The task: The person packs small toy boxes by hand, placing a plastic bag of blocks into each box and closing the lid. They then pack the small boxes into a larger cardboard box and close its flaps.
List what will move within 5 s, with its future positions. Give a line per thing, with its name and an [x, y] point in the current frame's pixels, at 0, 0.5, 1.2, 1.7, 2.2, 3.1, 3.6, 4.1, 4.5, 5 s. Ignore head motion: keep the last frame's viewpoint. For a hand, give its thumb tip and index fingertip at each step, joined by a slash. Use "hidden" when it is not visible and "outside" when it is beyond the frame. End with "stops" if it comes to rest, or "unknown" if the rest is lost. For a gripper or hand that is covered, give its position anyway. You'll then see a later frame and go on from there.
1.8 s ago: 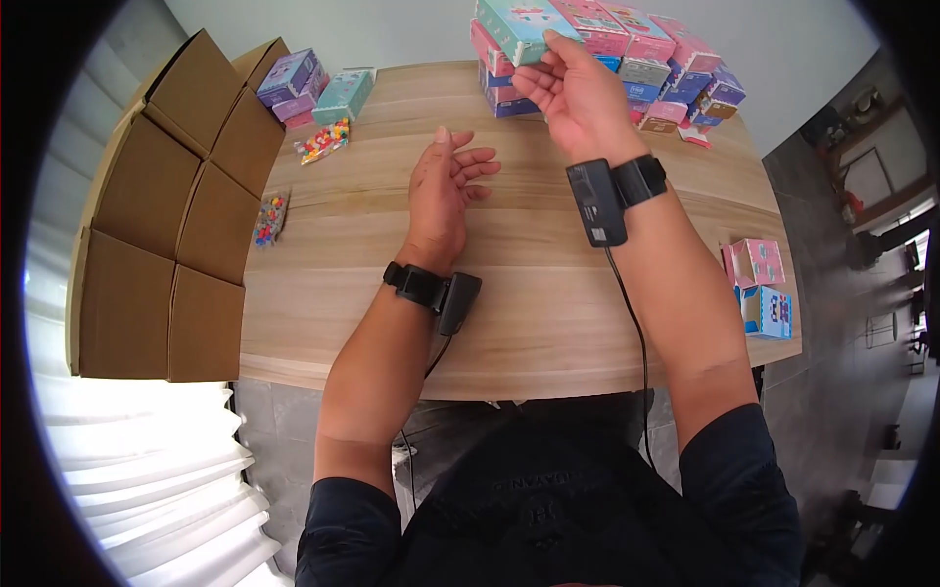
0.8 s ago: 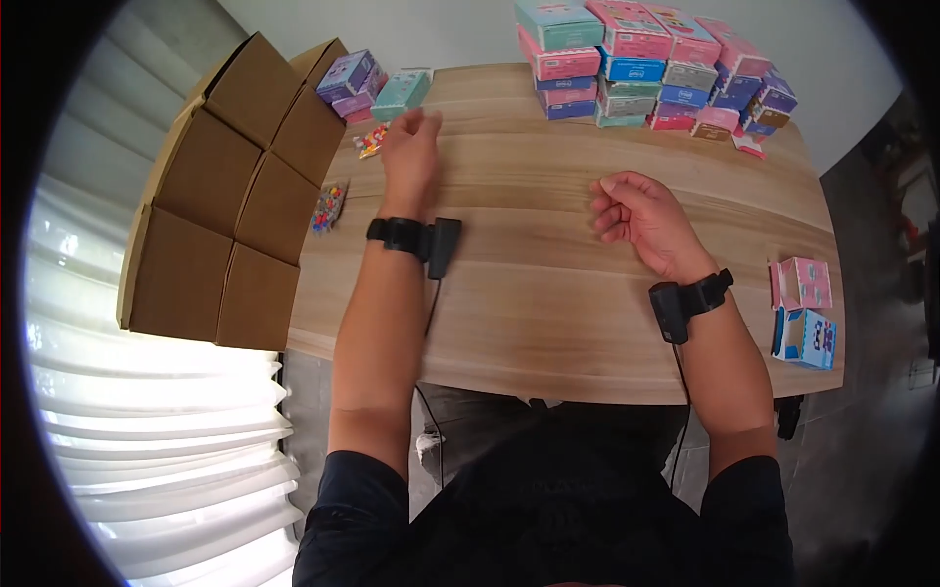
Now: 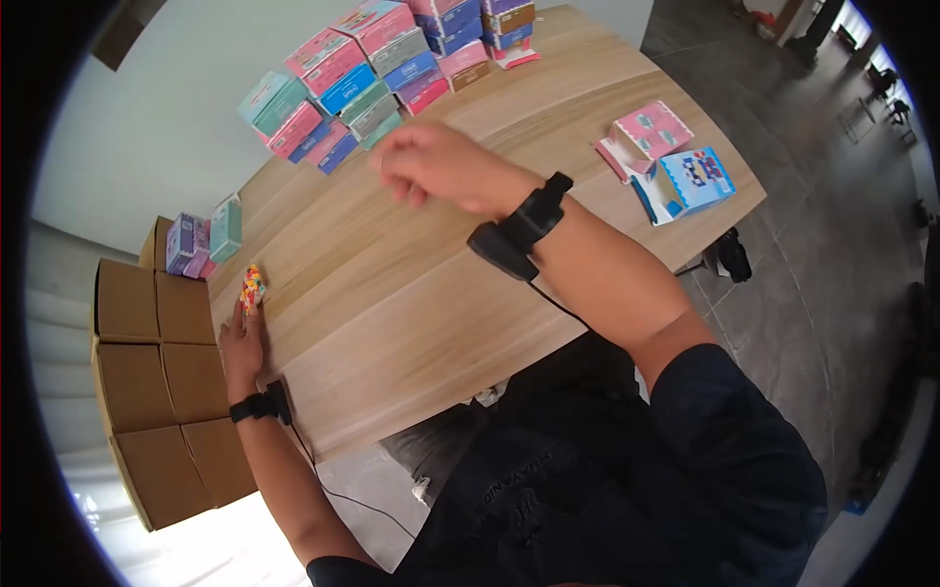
pink toy box with green patches: [649, 135] [638, 139] [452, 191] [376, 198] [306, 221] [326, 222] [318, 223] [342, 220] [345, 218] [338, 222]
bag of orange and yellow blocks: [253, 288] [349, 244] [357, 237] [357, 237] [357, 237] [359, 185] [368, 212] [369, 208] hidden hidden
bag of blue, red and gray blocks: [239, 328] [274, 281] [287, 250] [282, 262] stops
left hand: [255, 306]/[243, 296] [341, 268]/[328, 247] [296, 226]/[295, 224] [301, 229]/[320, 208] [274, 235]/[288, 219] [294, 228]/[302, 217] [289, 230]/[300, 216] [313, 228]/[322, 212] stops
right hand: [379, 161]/[383, 171] [624, 127]/[639, 92] [442, 206]/[426, 142] [410, 219]/[350, 170] [392, 188]/[394, 164] [406, 182]/[376, 156] [418, 202]/[376, 188] [399, 203]/[364, 179] [393, 213]/[370, 180] [390, 205]/[378, 135]

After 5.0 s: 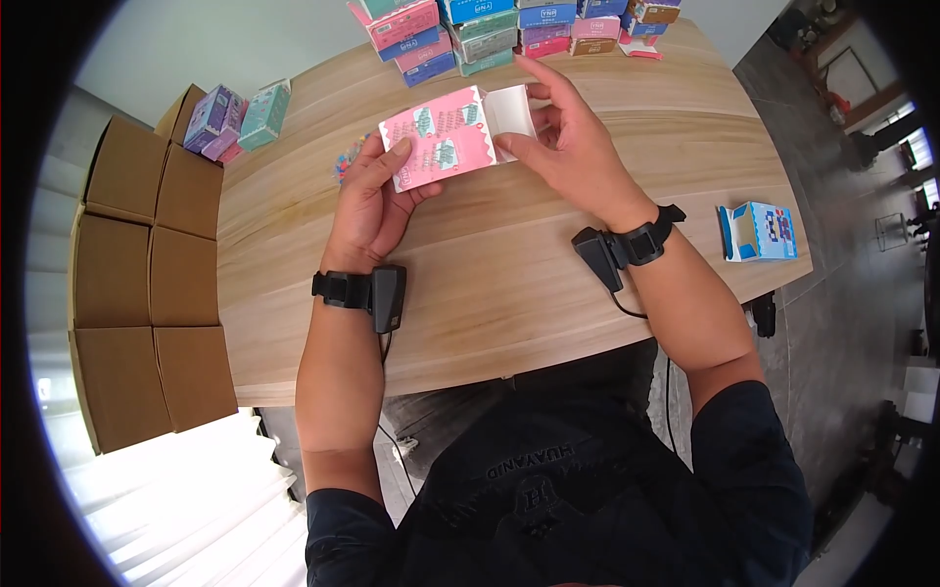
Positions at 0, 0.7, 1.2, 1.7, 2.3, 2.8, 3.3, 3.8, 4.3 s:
pink toy box with green patches: [438, 138] [446, 133] [460, 141] outside outside stops
blue toy box with duck figure: [759, 232] [759, 232] [759, 232] [759, 232] [759, 232] [759, 232] [634, 178] [260, 164] [289, 140]
bag of blue, red and gray blocks: [348, 163] [348, 163] [348, 163] [348, 163] [348, 163] [348, 163] [348, 163] [348, 163] [383, 177]
right hand: [505, 141]/[518, 63] [505, 134]/[508, 118] [507, 137]/[520, 139] [712, 27]/[705, 22] outside [790, 163]/[805, 136] [646, 210]/[645, 112] [405, 91]/[402, 49] [428, 173]/[396, 155]

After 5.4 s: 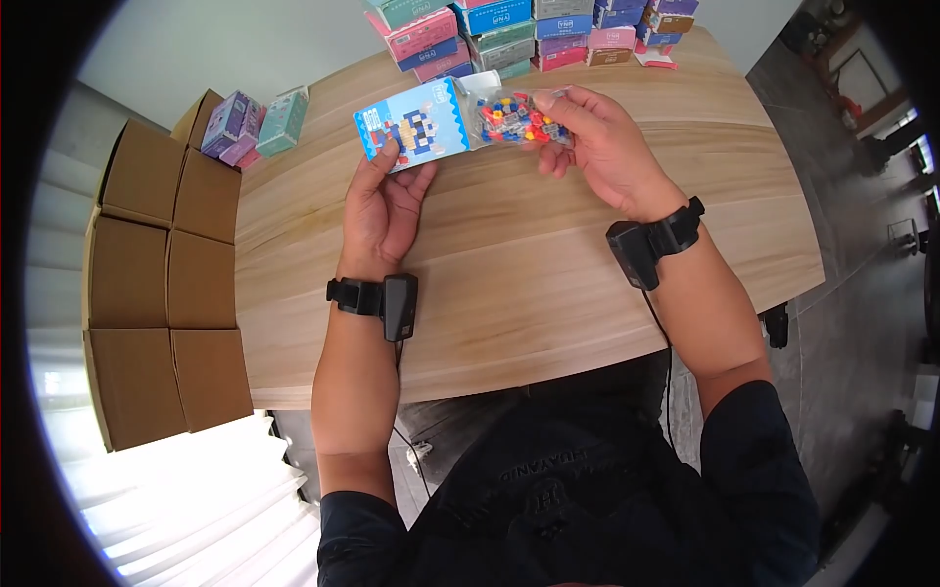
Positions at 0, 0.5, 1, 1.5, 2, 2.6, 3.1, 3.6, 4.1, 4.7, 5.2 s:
blue toy box with duck figure: [413, 126] [432, 130] [464, 145] [448, 132] [450, 133] [455, 135] [491, 123] outside outside stops
bag of blue, red and gray blocks: [519, 119] [532, 110] [535, 153] hidden hidden hidden hidden hidden hidden hidden hidden
left hand: [388, 141]/[398, 128] [404, 146]/[419, 132] [432, 157]/[445, 140] [411, 149]/[433, 138] [422, 146]/[438, 135] [425, 146]/[442, 137] [401, 143]/[451, 141] [414, 143]/[456, 145] [417, 145]/[453, 145] [425, 148]/[455, 150] [83, 436]/[73, 418]
right hand: [541, 98]/[530, 112] [561, 81]/[540, 102] [521, 128]/[527, 127] [516, 146]/[530, 68] [511, 131]/[509, 110] [512, 129]/[512, 131] [541, 104]/[550, 109] outside outside [526, 128]/[520, 136] [526, 132]/[519, 142]

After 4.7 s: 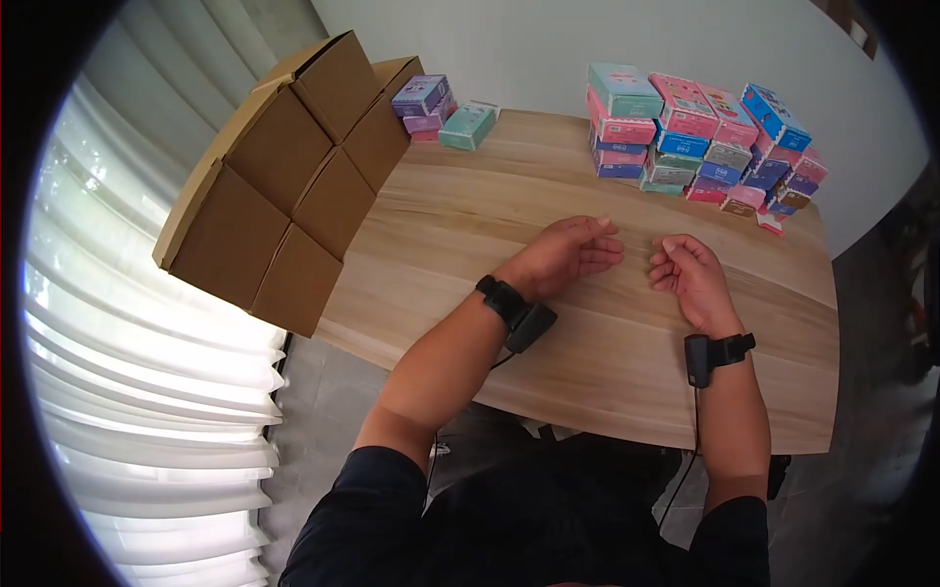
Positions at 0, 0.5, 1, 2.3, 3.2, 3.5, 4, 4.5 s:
brown cardboard box: [223, 239] [223, 239] [217, 239] [586, 273] [589, 317] [608, 336] [631, 327] [551, 315]
left hand: [600, 220]/[614, 232] [175, 231]/[177, 209] [161, 271]/[153, 237] [533, 124]/[547, 120] [541, 221]/[547, 223] [578, 227]/[575, 206] [619, 319]/[629, 273] [528, 287]/[522, 283]
right hand: [669, 242]/[661, 245] [667, 244]/[658, 249] [669, 243]/[658, 246] [691, 229]/[669, 234] [640, 326]/[650, 247] [654, 321]/[659, 244] [712, 289]/[691, 227] [694, 312]/[688, 273]

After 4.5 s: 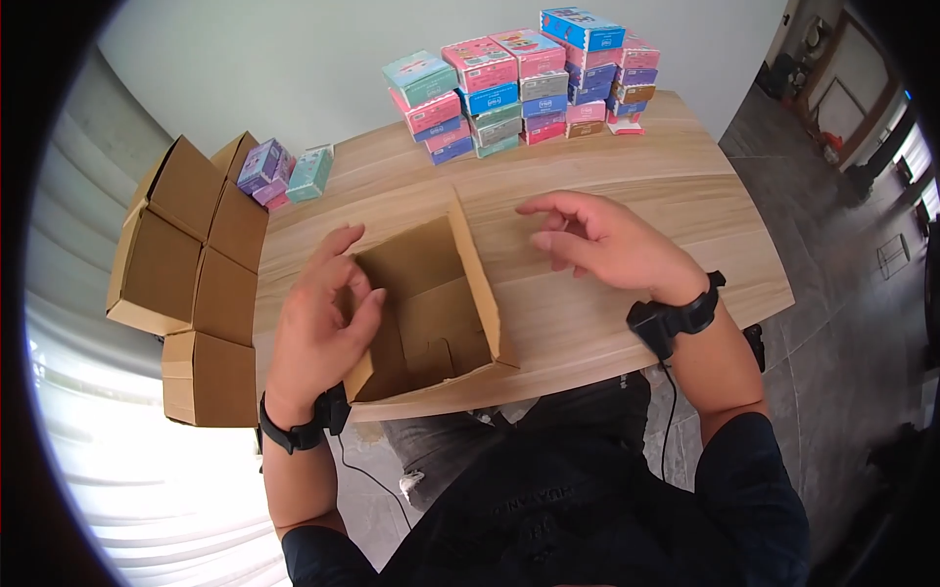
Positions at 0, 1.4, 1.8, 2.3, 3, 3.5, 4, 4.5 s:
mint green toy box: [420, 78] [420, 78] [420, 78] [420, 78] [420, 78] [420, 78] [420, 78] [397, 76]
blue toy box with duck figure: [582, 29] [582, 29] [571, 28] [586, 0] [466, 279] [479, 297] [485, 311] [485, 311]
brown cardboard box: [420, 311] [490, 262] [495, 261] [498, 263] [496, 265] [500, 260] stops
left hand: [371, 298]/[362, 297] [408, 205]/[422, 212] [393, 217]/[419, 218] [397, 219]/[414, 234] [401, 217]/[416, 234] stops
right hand: [543, 244]/[525, 211] [535, 201]/[530, 178] [586, 51]/[582, 7] [598, 18]/outside [491, 272]/[464, 254] [489, 297]/[487, 282] [404, 155]/[406, 139] [417, 131]/[370, 98]

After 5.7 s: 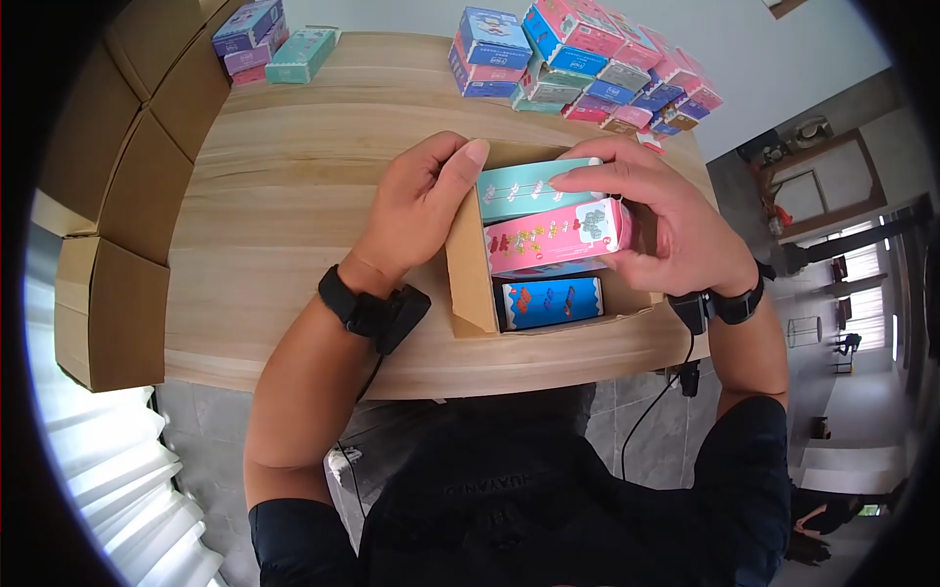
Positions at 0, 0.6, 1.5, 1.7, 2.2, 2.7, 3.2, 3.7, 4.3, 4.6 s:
mint green toy box: [535, 189] [525, 201] [541, 195] [544, 183] [530, 208] [522, 205] stops
brown cardboard box: [555, 242] [551, 240] [552, 239] [556, 239] [550, 239] [549, 236] [548, 237] [573, 248] [580, 237] [550, 236]
pink toy box with colorful lettering: [557, 236] [554, 242] [559, 245] [555, 233] [553, 257] [562, 253] stops
pink toy box with house picture: [576, 26] [576, 26] [576, 26] [576, 26] [576, 26] [567, 15] [608, 26] [574, 240] [543, 239] [543, 239]
left hand: [479, 147]/[476, 172] [482, 147]/[477, 172] [483, 147]/[474, 175] [484, 146]/[475, 175] [484, 151]/[475, 176] [487, 151]/[472, 178] [486, 150]/[471, 177] [474, 151]/[475, 174] [417, 117]/[417, 159] [432, 149]/[446, 167]
right hand: [628, 253]/[565, 191] [585, 256]/[555, 205] [601, 259]/[575, 174] [591, 253]/[567, 170] [584, 254]/[567, 197] [570, 48]/outside [642, 35]/outside [616, 200]/[565, 163] [674, 142]/[660, 119] [646, 195]/[624, 176]

